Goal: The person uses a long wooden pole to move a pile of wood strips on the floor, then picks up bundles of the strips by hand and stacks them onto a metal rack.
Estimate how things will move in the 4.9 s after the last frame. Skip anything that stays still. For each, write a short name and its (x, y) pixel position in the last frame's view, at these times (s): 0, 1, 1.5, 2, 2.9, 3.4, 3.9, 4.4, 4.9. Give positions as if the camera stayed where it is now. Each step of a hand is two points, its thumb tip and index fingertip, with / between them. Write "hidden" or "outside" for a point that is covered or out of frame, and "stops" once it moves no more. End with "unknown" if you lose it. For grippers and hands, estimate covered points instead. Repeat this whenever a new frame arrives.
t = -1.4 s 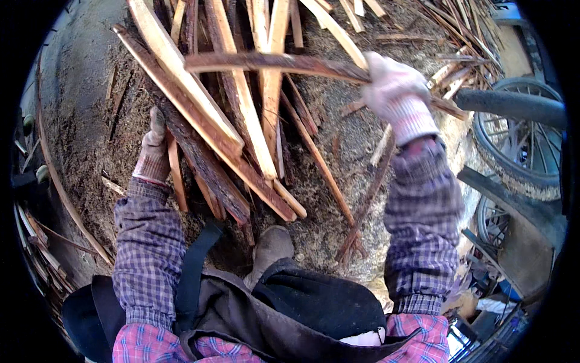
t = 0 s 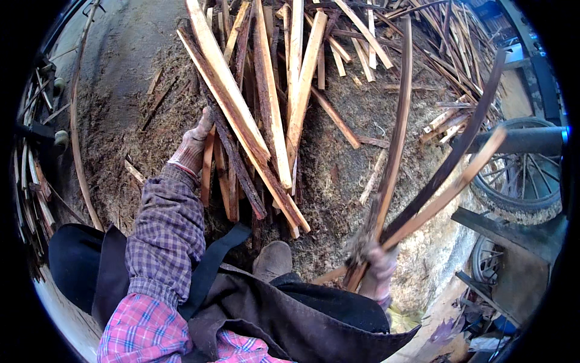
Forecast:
large bundle of wood strips: hidden (271, 107) (255, 109) (243, 115) (206, 155) (215, 191) (156, 236) hidden hidden
right hand: (369, 246)/(372, 226) (319, 128)/(323, 130) (311, 131)/(298, 122) (303, 160)/(291, 136) (261, 158)/(255, 151) (267, 206)/(260, 197) (228, 322)/(236, 281) outside/(143, 333) unknown

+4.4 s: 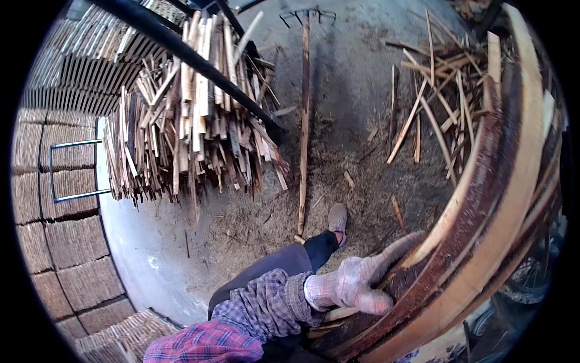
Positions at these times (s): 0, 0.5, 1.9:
large bundle of wood strips: (480, 222) (476, 315) (172, 105)
left hand: (387, 310)/(412, 236) outside/(320, 345) (157, 105)/(171, 98)
right hand: (375, 257)/(381, 247) (346, 268)/(356, 254) (170, 93)/(190, 76)

